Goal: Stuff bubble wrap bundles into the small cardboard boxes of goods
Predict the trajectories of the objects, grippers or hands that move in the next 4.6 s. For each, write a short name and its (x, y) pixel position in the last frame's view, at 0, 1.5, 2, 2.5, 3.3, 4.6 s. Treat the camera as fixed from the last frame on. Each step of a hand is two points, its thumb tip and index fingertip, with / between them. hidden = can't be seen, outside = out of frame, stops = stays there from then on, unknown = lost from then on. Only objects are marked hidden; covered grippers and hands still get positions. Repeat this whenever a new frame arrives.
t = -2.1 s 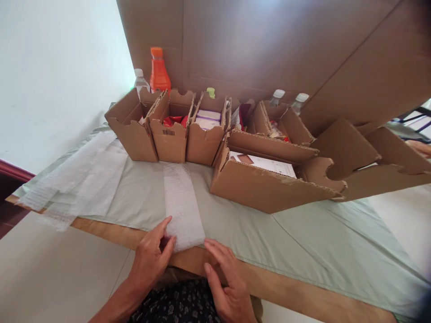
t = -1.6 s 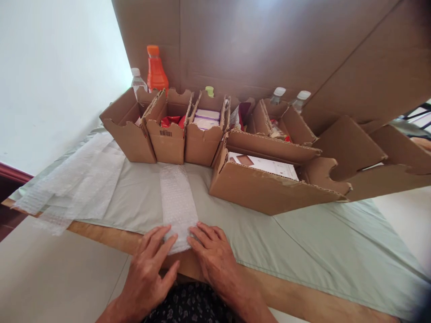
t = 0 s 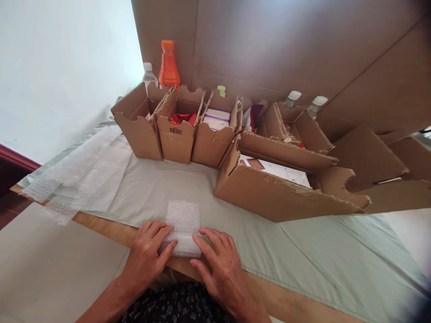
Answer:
bubble wrap sheet: (182, 231) outside (330, 195) (325, 196) (359, 249) hidden
cardboard box with white carton: (280, 182) (280, 182) (280, 182) (280, 182) (295, 227) (360, 193)
right hand: (198, 255)/(190, 238) outside (329, 188)/(325, 195) (420, 221)/(395, 212) (363, 276)/(354, 263) (408, 240)/(364, 216)

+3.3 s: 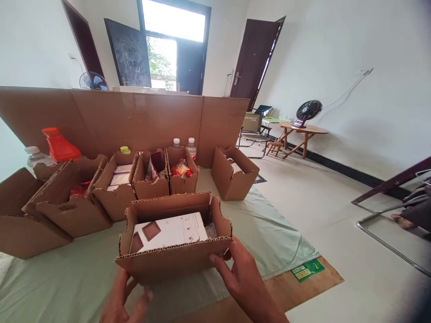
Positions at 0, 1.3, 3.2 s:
cardboard box with white carton: (175, 240) (217, 189) (205, 171)
cardboard box with red and yellow snack bag: (182, 171) (182, 171) (224, 238)
left hand: (144, 273)/(135, 245) (246, 248)/(227, 214) (186, 259)/(176, 227)
right hand: (215, 249)/(213, 242) (243, 205)/(231, 200) (245, 270)/(246, 261)

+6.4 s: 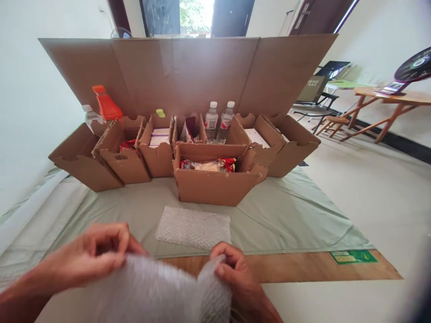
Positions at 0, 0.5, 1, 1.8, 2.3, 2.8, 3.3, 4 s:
bubble wrap sheet: (162, 292) (178, 228) (189, 227) (160, 246) (159, 229) (156, 221) (159, 224) (156, 218)
left hand: (138, 242)/(123, 248) (153, 206)/(152, 205) (156, 214)/(160, 204) (154, 211)/(164, 203) (153, 268)/(165, 257) (155, 251)/(159, 236) (151, 246)/(157, 237) (146, 232)/(145, 221)
right hand: (213, 267)/(208, 260) (213, 219)/(211, 210) (221, 217)/(222, 208) (178, 268)/(170, 243) (180, 255)/(178, 243) (172, 254)/(161, 247) (173, 246)/(163, 242) (168, 232)/(161, 226)

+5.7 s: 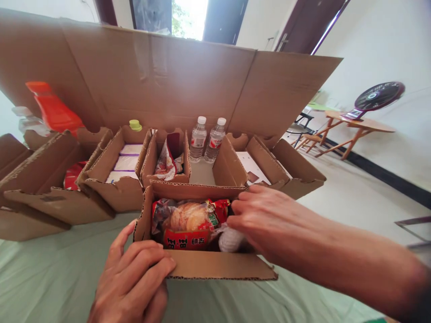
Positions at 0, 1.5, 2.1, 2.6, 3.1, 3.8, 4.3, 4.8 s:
cardboard box with red and yellow snack bag: (201, 231) (194, 226) (266, 290) (227, 280) (236, 284) (243, 232) (217, 180) (211, 163)
bubble wrap sheet: (230, 239) (250, 263) outside (280, 314) (296, 304) hidden hidden hidden
left hand: (155, 266)/(174, 265) (131, 322)/(112, 249) (201, 289)/(197, 238) outside/(129, 281) outside/(126, 295) (209, 232)/(198, 204) (204, 212)/(197, 190) (198, 236)/(195, 216)
right hand: (240, 223)/(232, 218) (251, 291)/(245, 276) unknown

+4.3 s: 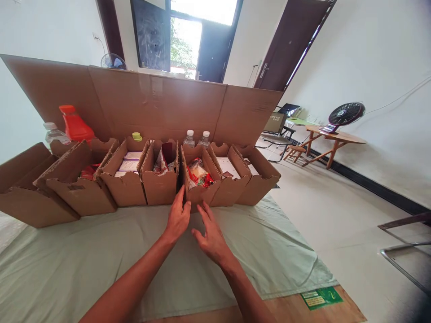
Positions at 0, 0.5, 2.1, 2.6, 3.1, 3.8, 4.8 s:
cardboard box with red and yellow snack bag: (200, 177) (196, 164) stops
bubble wrap sheet: hidden hidden outside outside outside (182, 285) (164, 278)
left hand: (189, 201)/(185, 185) (185, 220)/(183, 206) (78, 256)/(86, 239) outside (41, 277)/(31, 296) (125, 262)/(137, 244) (87, 284)/(86, 267)
right hand: (195, 230)/(195, 205) (190, 217)/(185, 202) unknown

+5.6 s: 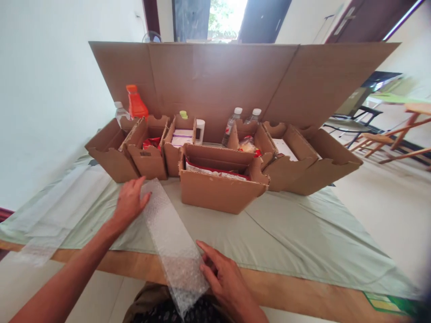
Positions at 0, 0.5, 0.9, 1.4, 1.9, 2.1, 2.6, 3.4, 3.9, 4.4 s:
bubble wrap sheet: (172, 244) (156, 216) (155, 215) (158, 226) (158, 235) (157, 232) (158, 239) (198, 234) (276, 157) (237, 149)
left hand: (149, 194)/(147, 182) (155, 256)/(156, 239) (154, 238)/(147, 219) (156, 257)/(158, 245) (154, 262)/(158, 248) (151, 243)/(152, 233) (152, 244)/(151, 231) (189, 242)/(191, 229) (204, 188)/(211, 186) (199, 198)/(208, 199)
right hand: (203, 266)/(193, 244) (187, 244)/(181, 229) (187, 249)/(170, 238) (179, 244)/(171, 237) (176, 253)/(167, 249) (177, 250)/(168, 240) (174, 253)/(168, 238) (211, 250)/(202, 242) (285, 168)/(278, 160) (245, 158)/(244, 159)

